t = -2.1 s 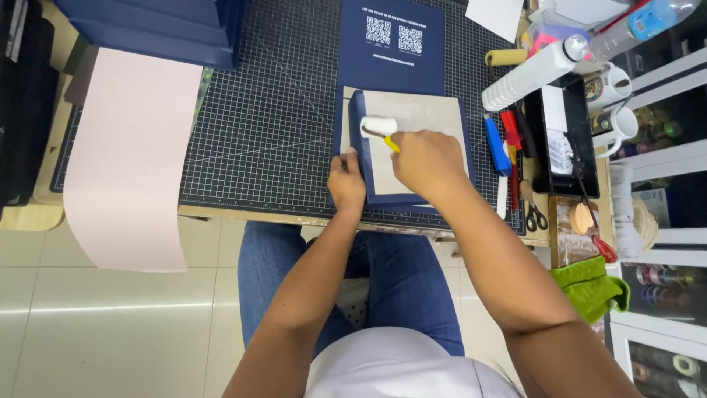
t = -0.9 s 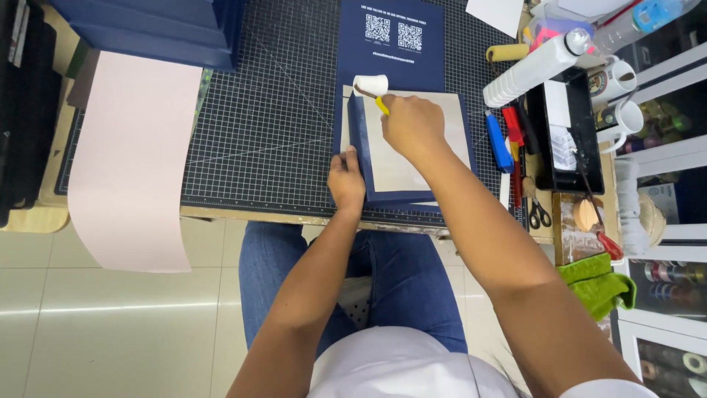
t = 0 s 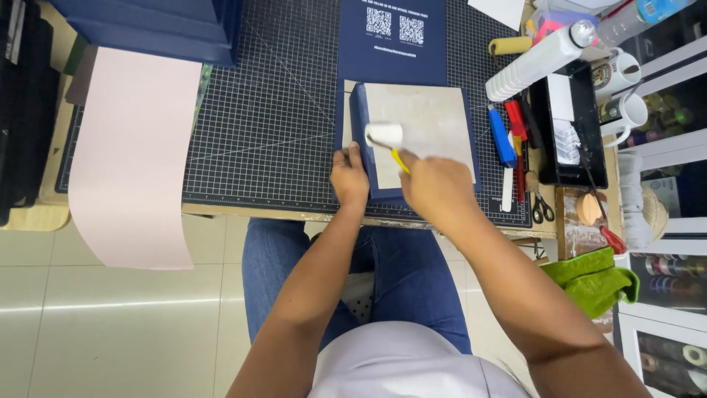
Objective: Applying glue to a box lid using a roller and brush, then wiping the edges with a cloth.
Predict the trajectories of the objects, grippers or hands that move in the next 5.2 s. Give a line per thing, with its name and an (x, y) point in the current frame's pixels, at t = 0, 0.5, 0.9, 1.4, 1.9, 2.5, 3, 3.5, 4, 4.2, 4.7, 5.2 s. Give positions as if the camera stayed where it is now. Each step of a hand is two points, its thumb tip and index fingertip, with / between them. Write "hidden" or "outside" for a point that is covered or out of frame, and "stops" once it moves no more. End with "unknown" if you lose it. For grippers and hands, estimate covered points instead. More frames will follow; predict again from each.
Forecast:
glue roller with yellow handle: (392, 149) (384, 113) (381, 101) (378, 91) (395, 164) (395, 174) (399, 204) (398, 205) (396, 191) (409, 202) (415, 97) (441, 119)
right hand: (406, 176)/(402, 160) (395, 134)/(391, 125) (397, 117)/(391, 106) (389, 110)/(386, 100) (409, 189)/(405, 173) (410, 201)/(404, 184) (415, 230)/(411, 215) (416, 227)/(413, 214) (410, 219)/(406, 202) (434, 227)/(429, 211) (428, 117)/(422, 105) (452, 138)/(446, 129)

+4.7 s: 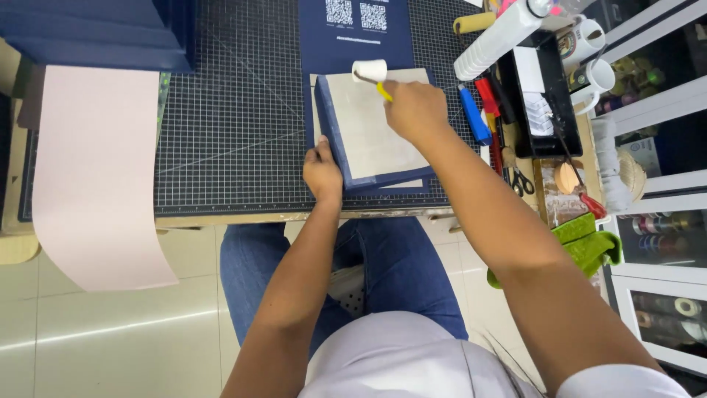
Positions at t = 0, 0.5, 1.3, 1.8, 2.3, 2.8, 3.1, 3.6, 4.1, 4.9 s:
glue roller with yellow handle: (377, 84) (405, 104) (433, 110) (443, 90) (459, 118) (467, 132) (451, 83) (448, 68) (437, 81) (410, 70)
left hand: (322, 138)/(328, 152) (324, 139)/(328, 152) (320, 140)/(326, 156) (318, 142)/(325, 157) (315, 143)/(324, 157) (315, 143)/(323, 160) (316, 142)/(324, 159) (318, 141)/(327, 160) (306, 137)/(314, 153) (312, 131)/(318, 156)
right hand: (391, 103)/(385, 91) (418, 122)/(412, 113) (451, 133)/(440, 119) (458, 111)/(450, 94) (476, 141)/(467, 122) (486, 157)/(475, 138) (466, 105)/(458, 86) (465, 87)/(458, 70) (461, 86)/(449, 76) (435, 73)/(420, 62)

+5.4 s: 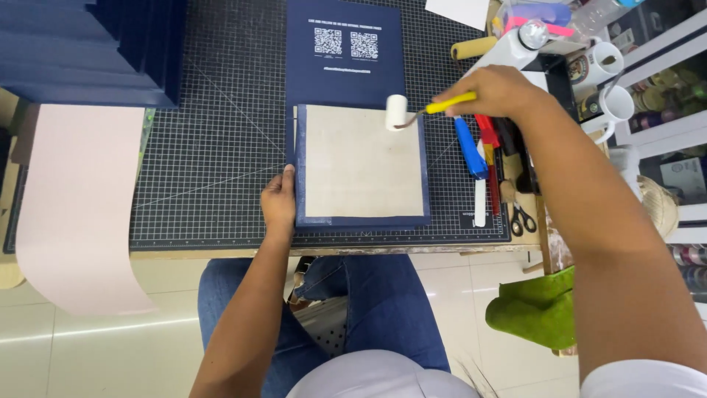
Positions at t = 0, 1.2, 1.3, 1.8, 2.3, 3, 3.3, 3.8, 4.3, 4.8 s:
glue roller with yellow handle: (423, 111) (379, 223) (348, 226) (338, 227) (333, 231) (445, 223) (407, 220) (456, 221) (459, 238) (455, 234)
left hand: (289, 167)/(291, 195) (292, 168)/(300, 179) (291, 168)/(300, 180) (293, 170)/(302, 181) (293, 172)/(301, 185) (291, 171)/(297, 185) (288, 171)/(295, 185) (287, 171)/(295, 187) stops
right hand: (448, 112)/(436, 102) (407, 227)/(396, 220) (377, 229)/(362, 221) (366, 229)/(354, 223) (362, 235)/(348, 228) (473, 228)/(459, 220) (433, 226)/(426, 220) (487, 227)/(471, 214) (475, 267)/(471, 249) (468, 261)/(464, 245)

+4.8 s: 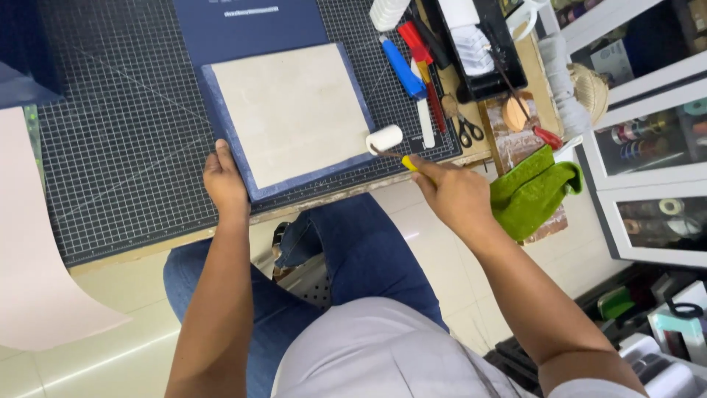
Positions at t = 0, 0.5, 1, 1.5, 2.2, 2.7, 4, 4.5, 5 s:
glue roller with yellow handle: (400, 156) (355, 65) (359, 82) (344, 120) (337, 178) (303, 144) (242, 119) (233, 109) (245, 159)
left hand: (219, 143)/(234, 160) (222, 145)/(238, 161) (221, 144)/(237, 162) (223, 144)/(237, 160) (225, 143)/(240, 159) (226, 143)/(241, 158) (237, 146)/(252, 159) stops
right hand: (417, 179)/(411, 165) (366, 83)/(362, 69) (372, 102)/(370, 86) (356, 147)/(355, 129) (355, 204)/(354, 184) (318, 173)/(317, 153) (254, 138)/(260, 124) (247, 122)/(252, 113) (263, 176)/(265, 166)

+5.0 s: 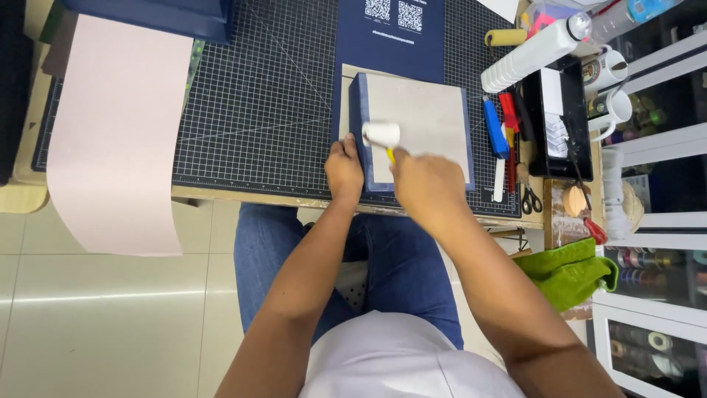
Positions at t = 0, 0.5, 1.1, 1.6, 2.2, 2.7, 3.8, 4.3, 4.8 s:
glue roller with yellow handle: (388, 148) (420, 203) (444, 225) (453, 223) (439, 84) (494, 86) outside (690, 155) (677, 134)
thin dark glue brush: (580, 177) (580, 177) (580, 177) (580, 177) (580, 177) (580, 177) (580, 177) (580, 177) (598, 167)
navy box with gray board face: (414, 132) (414, 133) (412, 132) (413, 133) (409, 135) (410, 138) (400, 134) (417, 133) (427, 131)
left hand: (350, 136)/(351, 151) (351, 137)/(352, 153) (349, 135)/(350, 150) (349, 135)/(351, 152) (348, 136)/(349, 152) (349, 137)/(347, 152) (341, 139)/(341, 153) (368, 131)/(371, 146) (377, 121)/(382, 137)
right hand: (401, 167)/(397, 160) (410, 203)/(406, 202) (409, 213)/(408, 216) (414, 213)/(412, 210) (424, 105)/(421, 100) (453, 108)/(449, 105) (581, 183)/(582, 178) (567, 175)/(568, 172) (611, 184)/(618, 181)

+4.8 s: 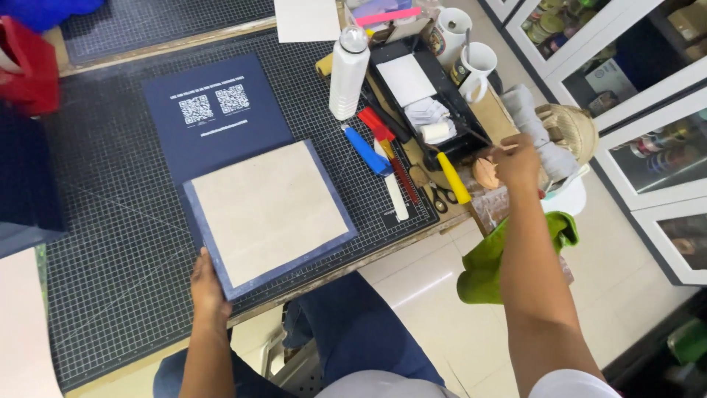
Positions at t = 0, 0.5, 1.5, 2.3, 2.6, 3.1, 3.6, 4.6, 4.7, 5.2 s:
thin dark glue brush: (482, 137) (485, 45) (357, 26) (387, 4) (418, 2) (411, 38) (409, 44) (227, 189) (207, 193) (185, 197)
left hand: (202, 244)/(222, 251) (205, 256)/(221, 254) (206, 254)/(218, 267) (206, 254)/(222, 253) (206, 253)/(222, 250) (206, 251)/(222, 249) (206, 251)/(222, 247) (206, 247)/(221, 247) (206, 249)/(222, 249) (208, 246)/(228, 249)
right hand: (499, 151)/(505, 143) (536, 41)/(514, 43) (350, 9)/(360, 28) outside outside (471, 24)/(458, 34) (455, 32)/(433, 45) (231, 179)/(239, 183) (202, 191)/(210, 194) (175, 198)/(189, 202)

